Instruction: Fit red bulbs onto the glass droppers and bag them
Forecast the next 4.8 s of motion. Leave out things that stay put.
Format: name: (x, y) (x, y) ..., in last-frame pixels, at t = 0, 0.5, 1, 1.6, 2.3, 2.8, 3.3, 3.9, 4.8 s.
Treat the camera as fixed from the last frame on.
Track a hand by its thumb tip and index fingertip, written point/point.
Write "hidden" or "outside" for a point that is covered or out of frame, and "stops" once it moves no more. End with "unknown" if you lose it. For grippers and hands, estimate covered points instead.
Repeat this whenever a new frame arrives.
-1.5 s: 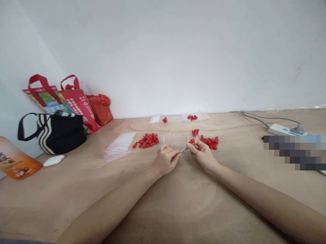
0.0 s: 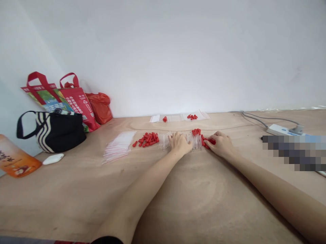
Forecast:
red rubber bulb: hidden hidden (190, 148) (188, 150) (189, 154) (189, 156) (189, 157) (196, 137) (200, 132)
glass dropper tube: hidden hidden (178, 146) (180, 150) (182, 153) (182, 156) (183, 156) (187, 148) (201, 141)
left hand: (191, 141)/(186, 142) (192, 139)/(187, 140) (171, 148)/(175, 147) (173, 151)/(178, 151) (171, 154)/(181, 153) (173, 157)/(181, 157) (175, 158)/(182, 158) (182, 157)/(183, 151) (166, 146)/(164, 146)
right hand: (206, 141)/(208, 142) (209, 136)/(211, 140) (193, 150)/(188, 145) (191, 152)/(186, 152) (189, 156)/(185, 156) (188, 160)/(186, 159) (187, 160)/(185, 160) (193, 140)/(191, 133) (205, 132)/(207, 136)

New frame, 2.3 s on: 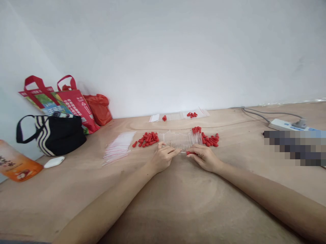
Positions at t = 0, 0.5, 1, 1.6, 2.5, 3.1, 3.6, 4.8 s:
red rubber bulb: (189, 153) (189, 155) (189, 156) (196, 135) (200, 130) (200, 130) hidden hidden
glass dropper tube: (182, 152) (183, 155) (183, 155) (187, 147) (201, 139) (201, 139) hidden hidden
left hand: (171, 154)/(181, 152) (173, 156)/(181, 156) (175, 157)/(182, 157) (182, 156)/(183, 150) (166, 146)/(164, 145) (163, 139)/(160, 141) (165, 138)/(161, 140) (175, 152)/(181, 152)
right hand: (189, 155)/(185, 155) (188, 159)/(186, 158) (187, 159)/(185, 159) (192, 139)/(190, 132) (205, 130)/(208, 134) (202, 133)/(206, 139) (195, 133)/(196, 135) (188, 154)/(184, 153)

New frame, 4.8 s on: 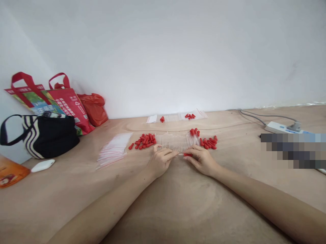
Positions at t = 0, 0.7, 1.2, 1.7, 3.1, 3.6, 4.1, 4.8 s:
red rubber bulb: (187, 155) (186, 159) (185, 160) (215, 130) (200, 134) (199, 134) (202, 134) (202, 134)
glass dropper tube: (180, 155) (180, 159) (180, 159) (202, 129) (202, 142) (202, 142) (201, 147) hidden
left hand: (173, 155)/(179, 155) (173, 158)/(180, 159) (174, 160)/(181, 161) (172, 152)/(170, 138) (172, 155)/(173, 149) (172, 155)/(173, 150) (185, 158)/(183, 157) (191, 160)/(190, 162)
right hand: (186, 157)/(183, 156) (186, 162)/(183, 161) (183, 162)/(181, 161) (206, 130)/(207, 130) (201, 138)/(202, 139) (201, 141)/(202, 141) (201, 137)/(206, 139) (205, 144)/(208, 146)

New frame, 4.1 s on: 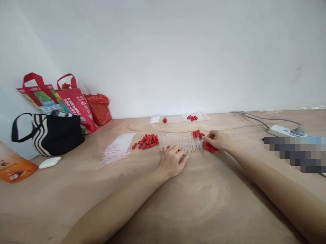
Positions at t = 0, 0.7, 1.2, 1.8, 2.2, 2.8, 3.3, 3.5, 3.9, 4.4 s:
red rubber bulb: hidden hidden (198, 152) (190, 160) (191, 160) (191, 162) (191, 164) (190, 164) (189, 161) (200, 148)
glass dropper tube: hidden hidden (177, 160) (182, 160) (183, 160) (184, 162) (184, 164) (183, 164) (183, 161) (184, 152)
left hand: (187, 158)/(186, 157) (194, 161)/(192, 163) (179, 165)/(175, 160) (180, 160)/(177, 161) (180, 160)/(180, 163) (181, 160)/(182, 164) (183, 162)/(182, 167) (182, 162)/(182, 167) (183, 161)/(183, 164) (176, 155)/(177, 158)
right hand: (203, 138)/(208, 140) (207, 146)/(210, 147) (200, 155)/(200, 154) (190, 162)/(189, 163) (191, 162)/(190, 163) (191, 164)/(186, 165) (189, 167)/(186, 166) (188, 167)/(185, 166) (187, 164)/(185, 162) (197, 150)/(196, 149)

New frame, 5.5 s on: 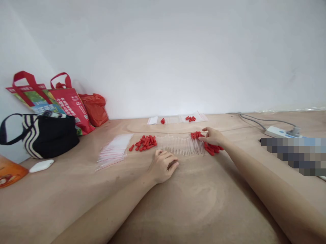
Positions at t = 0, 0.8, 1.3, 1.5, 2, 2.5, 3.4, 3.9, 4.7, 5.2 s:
glass dropper tube: hidden hidden hidden hidden hidden (185, 152) (186, 153) (186, 152) (182, 160) (182, 162)
left hand: (177, 163)/(178, 163) (177, 163)/(178, 163) (178, 163)/(178, 164) (178, 163)/(178, 163) (168, 154)/(167, 155) (156, 141)/(153, 142) (171, 162)/(170, 161) (176, 165)/(176, 165) stops
right hand: (199, 137)/(203, 131) (205, 143)/(203, 142) (200, 142)/(201, 144) (201, 142)/(201, 143) (200, 140)/(202, 143) (193, 157)/(189, 155) (193, 156)/(190, 157) (193, 156)/(189, 155) (190, 162)/(184, 161) (189, 164)/(186, 165)

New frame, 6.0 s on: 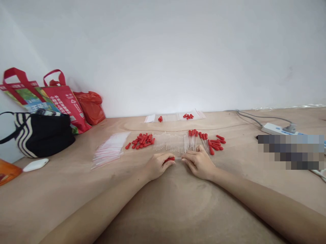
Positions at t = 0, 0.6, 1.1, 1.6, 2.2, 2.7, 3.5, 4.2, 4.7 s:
red rubber bulb: (171, 159) (173, 163) (173, 161) (194, 128) (199, 133) (198, 134) hidden hidden hidden
glass dropper tube: (179, 159) (180, 163) (179, 160) (200, 135) hidden hidden hidden hidden hidden
left hand: (174, 161)/(175, 161) (176, 165)/(177, 167) (175, 161)/(178, 160) (170, 158)/(172, 147) (170, 158)/(172, 157) (170, 158)/(172, 157) (170, 159)/(173, 157) (154, 142)/(151, 142) (163, 154)/(165, 153)
right hand: (184, 160)/(182, 162) (184, 163)/(182, 166) (184, 160)/(184, 162) (202, 138)/(199, 136) (199, 138)/(200, 140) (196, 137)/(198, 137) (199, 140)/(201, 144) (201, 146)/(201, 147) (198, 144)/(195, 145)

